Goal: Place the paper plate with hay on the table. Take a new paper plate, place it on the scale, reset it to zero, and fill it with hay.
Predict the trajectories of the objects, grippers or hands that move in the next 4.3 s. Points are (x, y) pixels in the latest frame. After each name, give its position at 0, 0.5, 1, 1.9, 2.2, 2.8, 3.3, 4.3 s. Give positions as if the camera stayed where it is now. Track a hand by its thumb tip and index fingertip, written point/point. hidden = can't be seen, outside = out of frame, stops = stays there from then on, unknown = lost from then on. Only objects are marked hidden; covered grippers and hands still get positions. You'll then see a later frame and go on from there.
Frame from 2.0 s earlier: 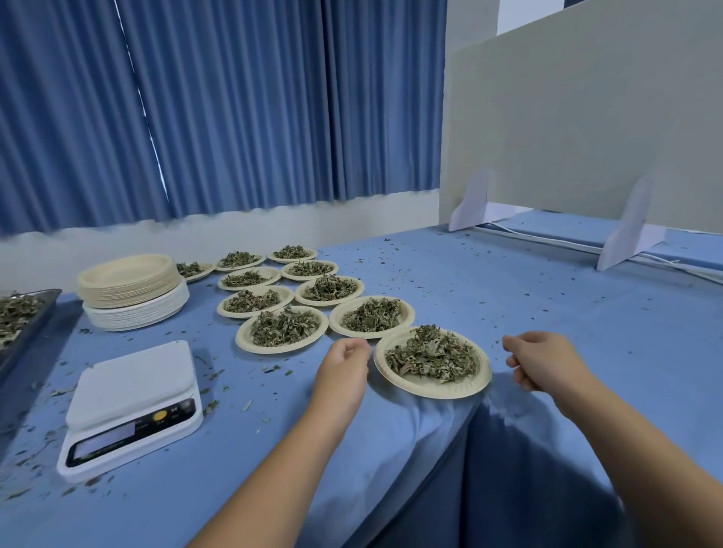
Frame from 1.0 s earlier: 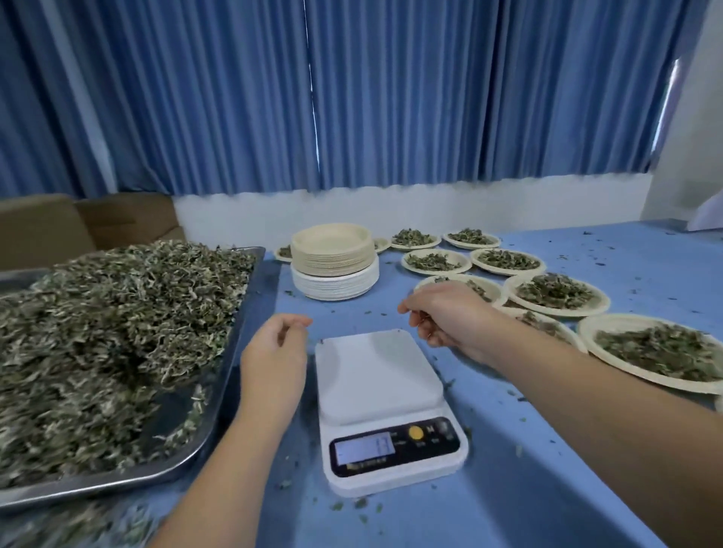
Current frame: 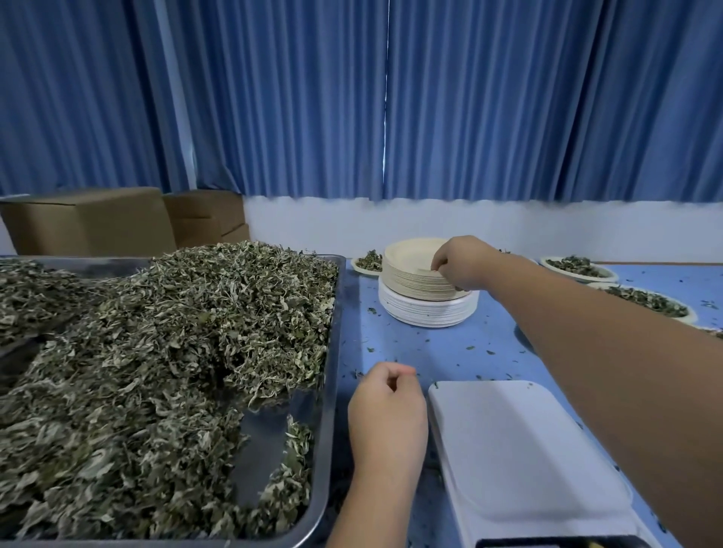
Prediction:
beige paper plate: (423, 256) (422, 256) (423, 251) (521, 410) (524, 433) (561, 453) stops
left hand: (402, 374)/(421, 373) (405, 376)/(422, 373) (404, 377)/(422, 374) (389, 371)/(404, 357) (373, 367)/(390, 344) (320, 337)/(284, 330) (360, 364)/(324, 365) (344, 452)/(307, 463)
right hand: (450, 264)/(434, 275) (444, 270)/(440, 284) (444, 254)/(449, 260) (585, 462)/(566, 467) (591, 490)/(560, 490) (599, 433)/(598, 456) (614, 402)/(613, 427) (626, 401)/(627, 432)

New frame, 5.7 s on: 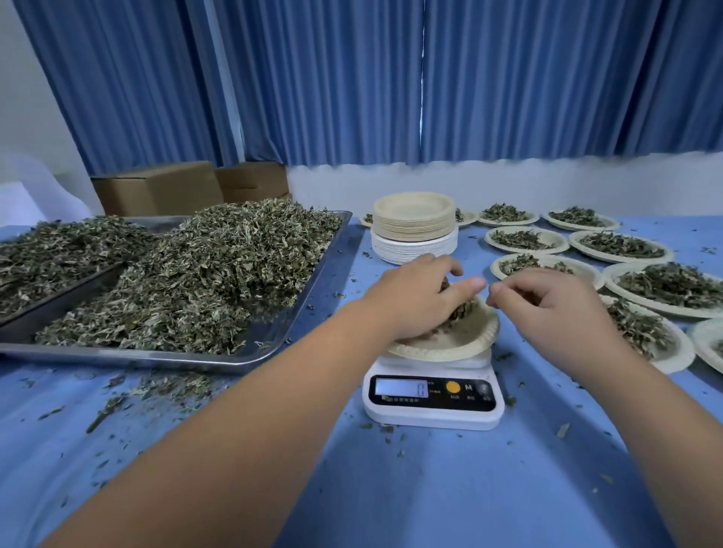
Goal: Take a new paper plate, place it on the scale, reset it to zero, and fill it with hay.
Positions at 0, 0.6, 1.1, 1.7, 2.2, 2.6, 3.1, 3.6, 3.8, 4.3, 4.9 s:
beige paper plate: (443, 332) (443, 332) (443, 332) (424, 320) stops
handful of hay: (456, 308) (428, 313) (428, 313) (426, 315) (428, 314) (431, 315) (431, 315) (431, 315) hidden hidden hidden
handful of hay: hidden hidden hidden hidden hidden hidden (254, 272) (392, 252) (422, 299) hidden hidden
left hand: (479, 279)/(460, 276) (278, 293)/(262, 295) (264, 327)/(271, 313) (264, 314)/(266, 292) (274, 280)/(247, 270) (256, 292)/(239, 291) (261, 266)/(245, 277) (401, 248)/(394, 261) (433, 268)/(410, 263) (284, 314)/(293, 299) (249, 326)/(276, 331)
right hand: (492, 287)/(490, 308) (495, 289)/(490, 312) (495, 289)/(489, 313) (454, 305)/(441, 308) (458, 297)/(457, 320) (478, 284)/(463, 305) (481, 279)/(471, 305) stops

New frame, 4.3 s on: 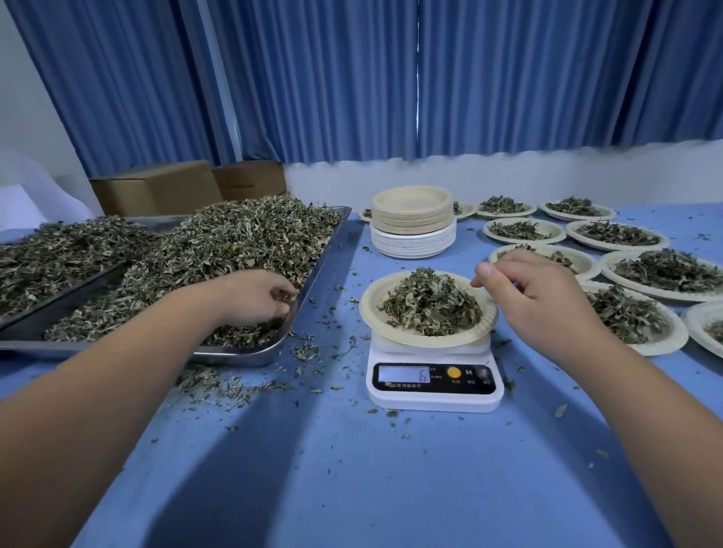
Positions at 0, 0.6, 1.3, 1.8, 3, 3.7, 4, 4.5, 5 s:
beige paper plate: (428, 308) (428, 308) (428, 308) (428, 308) (428, 308) (427, 311) (426, 308) (436, 272) (528, 202)
left hand: (286, 306)/(295, 293) (252, 320)/(279, 324) (273, 294)/(266, 289) (274, 285)/(260, 309) (318, 261)/(336, 256) (367, 287)/(372, 294) (361, 295)/(389, 289) (367, 269)/(389, 251) (480, 190)/(499, 164)
right hand: (481, 266)/(471, 287) (480, 267)/(469, 288) (482, 269)/(471, 290) (481, 270)/(471, 291) (484, 271)/(479, 291) (490, 289)/(489, 314) (489, 294)/(479, 303) (509, 264)/(489, 261) (588, 199)/(574, 203)

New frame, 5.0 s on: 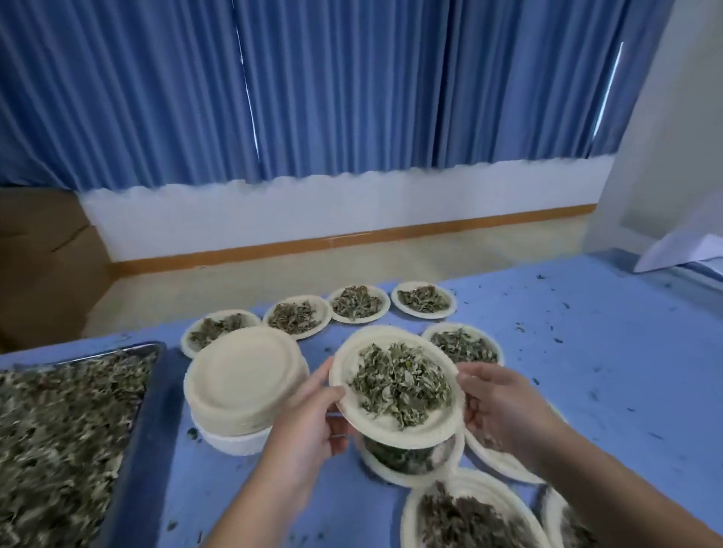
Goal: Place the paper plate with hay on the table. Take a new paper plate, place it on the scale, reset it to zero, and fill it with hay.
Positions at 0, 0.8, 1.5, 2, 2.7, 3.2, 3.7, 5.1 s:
beige paper plate: (396, 386) (504, 294) (492, 293) stops
beige paper plate: (244, 372) (244, 372) (244, 372) (244, 372) (244, 372) (244, 372) (244, 372) (263, 547)
left hand: (340, 390)/(358, 356) (440, 281)/(450, 276) (428, 279)/(432, 278) (352, 278)/(360, 276) (234, 477)/(249, 466) outside outside outside
right hand: (455, 377)/(442, 377) (531, 306)/(527, 312) (514, 297)/(514, 307) (482, 292)/(473, 298) (358, 390)/(350, 397) (384, 479)/(378, 484) (262, 400)/(255, 370) outside

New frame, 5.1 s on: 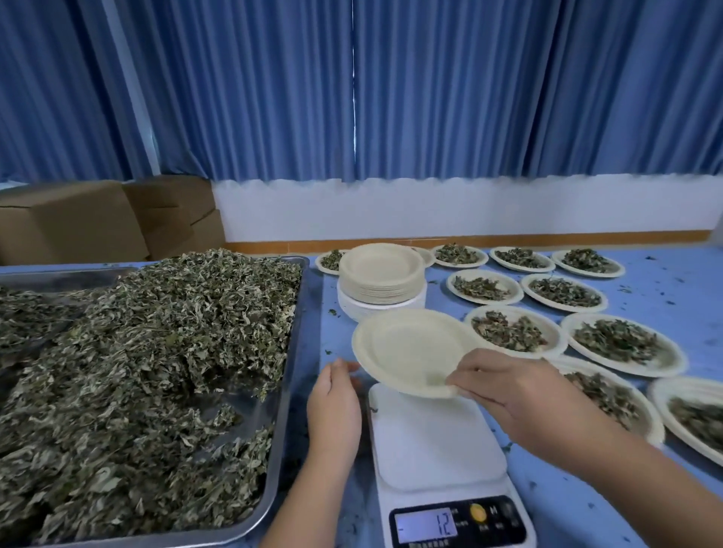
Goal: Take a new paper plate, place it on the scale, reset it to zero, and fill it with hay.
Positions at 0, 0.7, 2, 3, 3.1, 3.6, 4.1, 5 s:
beige paper plate: (418, 351) (437, 423) (445, 435) stops
handful of hay: hidden hidden hidden (256, 378) (307, 359) (462, 414) (443, 437) (443, 437)
left hand: (337, 362)/(361, 367) (280, 366)/(292, 381) (297, 472)/(274, 443) (278, 372)/(280, 393) (327, 349)/(333, 368) (491, 415)/(464, 376) (309, 401)/(305, 387) (242, 455)/(204, 455)
right hand: (464, 391)/(445, 385) (525, 462)/(492, 430) (560, 446)/(544, 470) (558, 439)/(546, 469) (559, 439)/(545, 466) (548, 443)/(562, 481) (542, 447)/(557, 484) (536, 452)/(560, 492)

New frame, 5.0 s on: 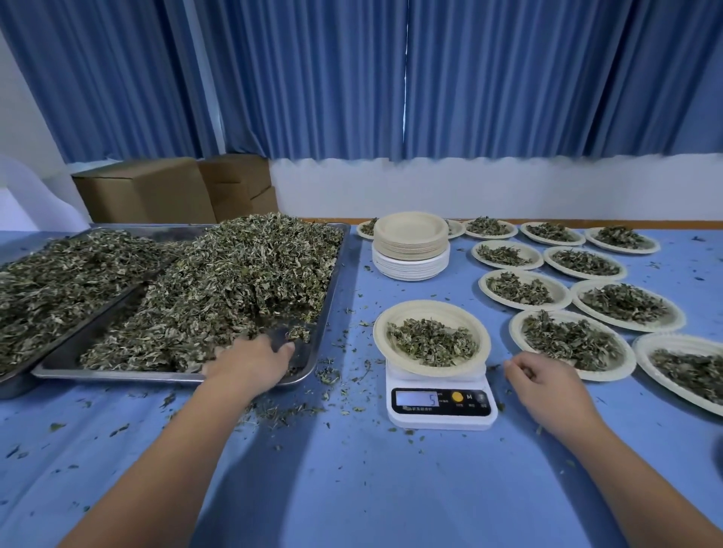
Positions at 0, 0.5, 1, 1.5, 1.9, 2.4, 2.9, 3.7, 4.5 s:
handful of hay: hidden hidden hidden (298, 339) (288, 322) (310, 278) (432, 290) hidden hidden
left hand: (290, 341)/(264, 344) (306, 345)/(294, 349) (323, 347)/(300, 351) (326, 342)/(305, 346) (298, 312)/(289, 313) (331, 272)/(322, 278) (449, 287)/(437, 286) (346, 284)/(345, 318) (401, 321)/(401, 307)

